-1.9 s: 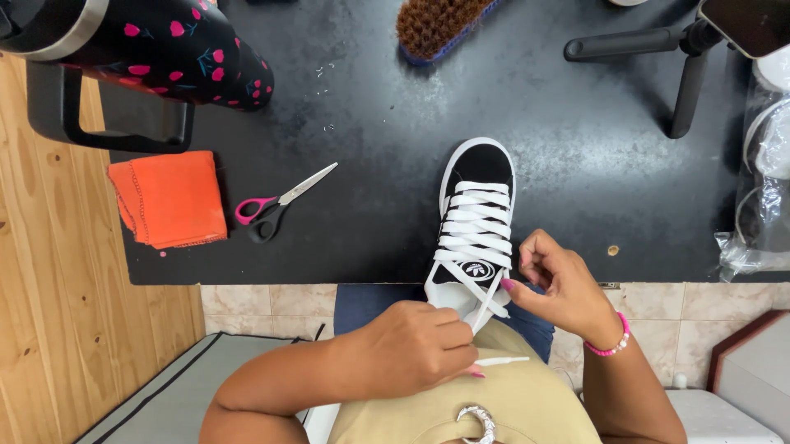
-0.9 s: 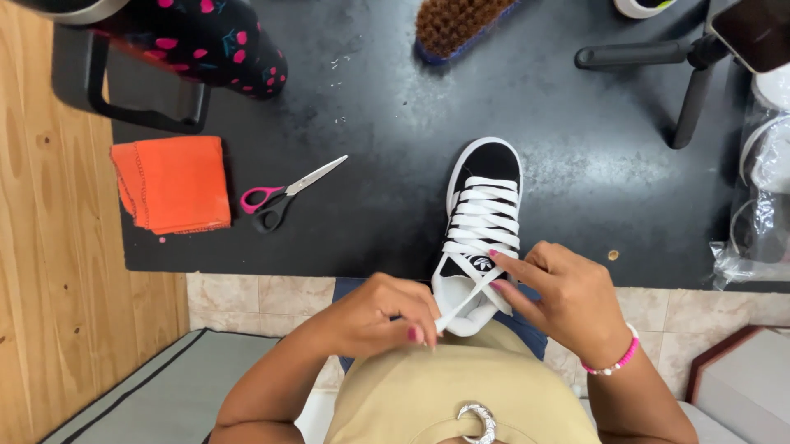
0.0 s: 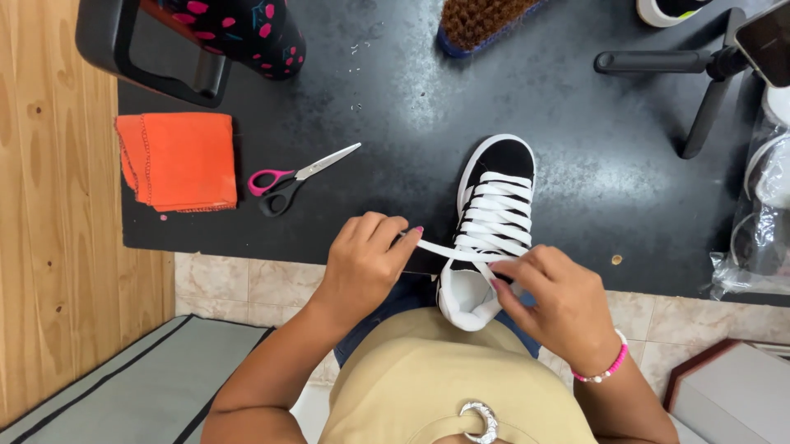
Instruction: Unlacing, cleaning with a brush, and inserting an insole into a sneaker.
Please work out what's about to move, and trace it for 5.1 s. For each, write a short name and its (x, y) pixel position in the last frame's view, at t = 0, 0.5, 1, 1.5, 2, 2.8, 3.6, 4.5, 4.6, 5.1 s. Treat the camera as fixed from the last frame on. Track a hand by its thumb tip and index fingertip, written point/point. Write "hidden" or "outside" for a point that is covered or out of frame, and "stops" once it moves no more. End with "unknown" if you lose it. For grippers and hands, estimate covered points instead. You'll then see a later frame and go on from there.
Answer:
left hand: (415, 235)/(414, 236) (439, 249)/(443, 236) (446, 253)/(447, 243) (448, 259)/(448, 256) (457, 277)/(445, 258) (459, 275)/(458, 258) (462, 278)/(461, 260) (530, 291)/(512, 277) stops
right hand: (498, 278)/(496, 269) (467, 270)/(462, 276) (466, 278)/(463, 282) (463, 276)/(471, 273) (462, 269)/(467, 271) (492, 309)/(499, 306) (544, 280)/(544, 299) (533, 277)/(532, 274) (527, 274)/(528, 273) (522, 277)/(528, 282)

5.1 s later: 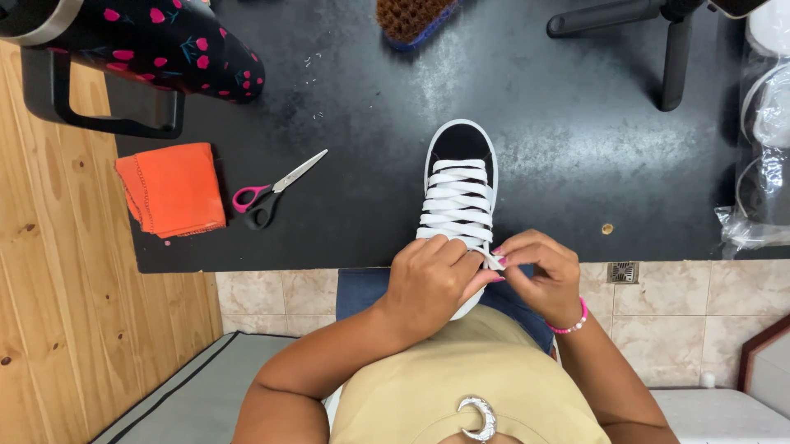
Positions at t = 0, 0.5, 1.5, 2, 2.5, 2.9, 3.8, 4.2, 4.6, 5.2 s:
left hand: (495, 274)/(475, 259) (475, 263)/(470, 264) (449, 272)/(439, 283) (440, 273)/(435, 278) (424, 263)/(422, 268) (413, 270)/(414, 273) (423, 262)/(422, 251) (431, 276)/(426, 263) (428, 246)/(427, 253) (456, 242)/(452, 258)
right hand: (494, 258)/(499, 263) (489, 259)/(494, 266) (476, 267)/(500, 241) (476, 261)/(493, 246) (466, 261)/(469, 260) (443, 245)/(455, 250) (460, 242)/(452, 244) (458, 243)/(450, 243) (454, 261)/(454, 246) (479, 249)/(494, 217)

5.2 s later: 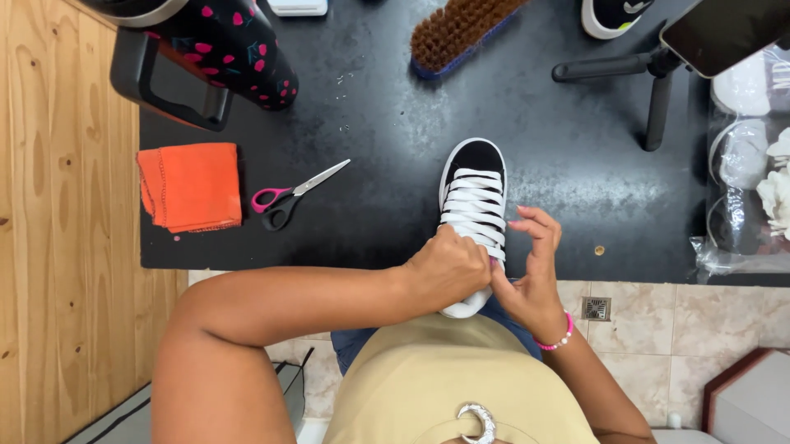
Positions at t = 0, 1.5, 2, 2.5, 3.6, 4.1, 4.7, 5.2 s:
black sneaker with white laces: (473, 220) (475, 233) (487, 227) (497, 233) (495, 239) (502, 241) (500, 242) (513, 232)
left hand: (469, 251)/(464, 266) (480, 264)/(465, 262) (505, 298)/(485, 278) (476, 274)/(463, 201) (476, 290)/(441, 222) (484, 288)/(450, 233) (484, 289)/(452, 236) (478, 307)/(442, 234)
right hand: (493, 257)/(510, 226) (519, 260)/(502, 211) (519, 243)/(513, 182) (533, 239)/(532, 226) (519, 224)/(519, 230) (518, 206)/(516, 219) (526, 186)/(524, 214) (546, 182)/(548, 210)

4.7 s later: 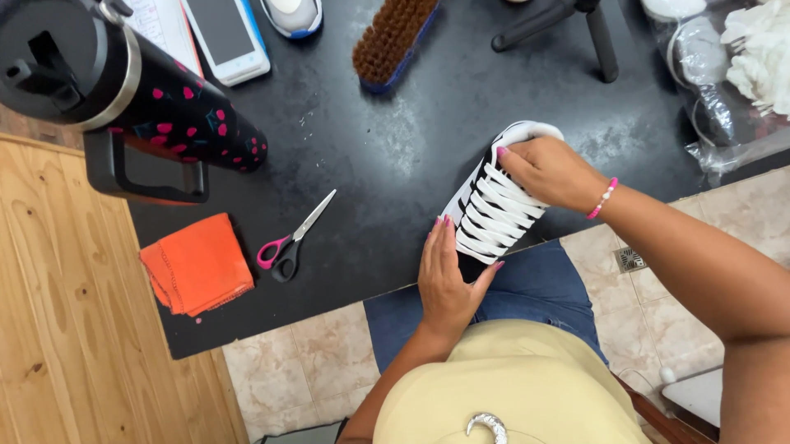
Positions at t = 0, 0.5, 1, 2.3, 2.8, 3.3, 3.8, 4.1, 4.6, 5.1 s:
black sneaker with white laces: (497, 210) (505, 194) (512, 203) (467, 172) (464, 168) outside outside outside stops
left hand: (500, 262)/(450, 221) (500, 280)/(440, 223) (504, 265)/(512, 245) (465, 254)/(425, 201) (454, 259)/(428, 246) (350, 11)/outside outside outside outside outside
right hand: (504, 151)/(513, 179) (521, 140)/(533, 166) (531, 153)/(556, 180) (494, 268)/(484, 265) (565, 91)/(564, 105) (456, 84)/(449, 69) (463, 77)/(452, 68) (471, 72)/(453, 70) (462, 79)/(459, 66) (483, 66)/(473, 56)

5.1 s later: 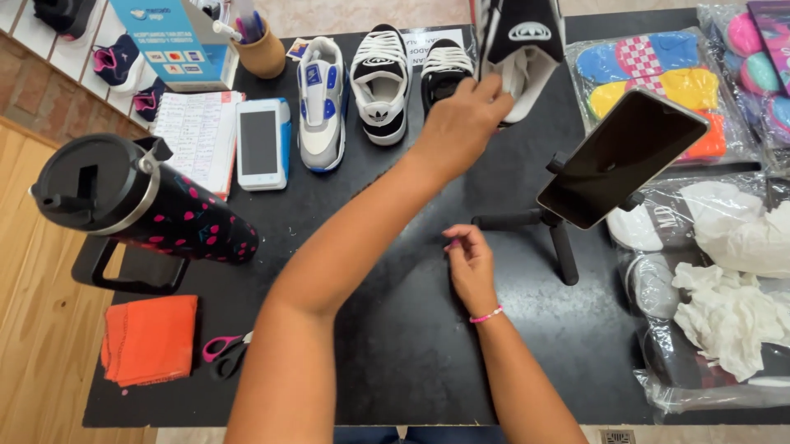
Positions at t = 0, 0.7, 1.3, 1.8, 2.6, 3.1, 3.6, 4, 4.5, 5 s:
black sneaker without laces: (520, 43) (420, 308) (437, 317) (423, 328) (423, 328) (423, 328) (423, 328) (433, 325) stops
loose white shoelace: hidden hidden hidden hidden (474, 356) (638, 332) (556, 311) stops
left hand: (485, 119)/(496, 110) (418, 384)/(409, 383) (450, 401)/(446, 386) (400, 378)/(396, 380) (368, 378)/(367, 382) (361, 372)/(360, 374) (378, 373)/(375, 379) (380, 376)/(378, 379) (381, 381)/(379, 383) (385, 380)/(383, 382)
right hand: (455, 245)/(447, 235) (488, 247)/(503, 226) (479, 254)/(496, 232) (474, 385)/(464, 375) (475, 388)/(461, 377) (633, 343)/(599, 311) (452, 435)/(459, 381) (460, 407)/(457, 375) (466, 403)/(459, 378) (459, 399)/(453, 373)

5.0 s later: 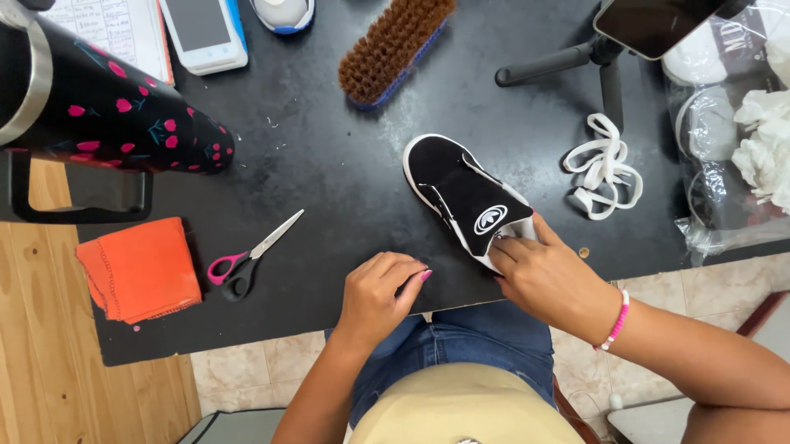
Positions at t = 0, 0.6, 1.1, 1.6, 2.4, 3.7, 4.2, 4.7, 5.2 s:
black sneaker without laces: (469, 203) (469, 203) (472, 204) (460, 208) (460, 205) (466, 222) (459, 223) (460, 213) (463, 221)
blue shoe brush with brown bristles: (395, 47) (395, 47) (395, 47) (395, 47) (395, 47) (329, 207) (296, 225) (424, 269) (460, 302)
left hand: (425, 270)/(423, 272) (420, 267)/(420, 269) (401, 272)/(399, 275) (168, 295)/(174, 290) (396, 109)/(321, 33) (419, 215)/(393, 138) (369, 228)/(358, 169) (489, 310)/(508, 251) (512, 352)/(548, 300)
right hand: (498, 275)/(490, 251) (497, 280)/(495, 252) (505, 281)/(501, 257) (524, 271)/(509, 229) (510, 234)/(504, 217) (507, 182)/(462, 185) (505, 173)/(472, 199) (511, 179)/(471, 194) (505, 179)/(457, 187)

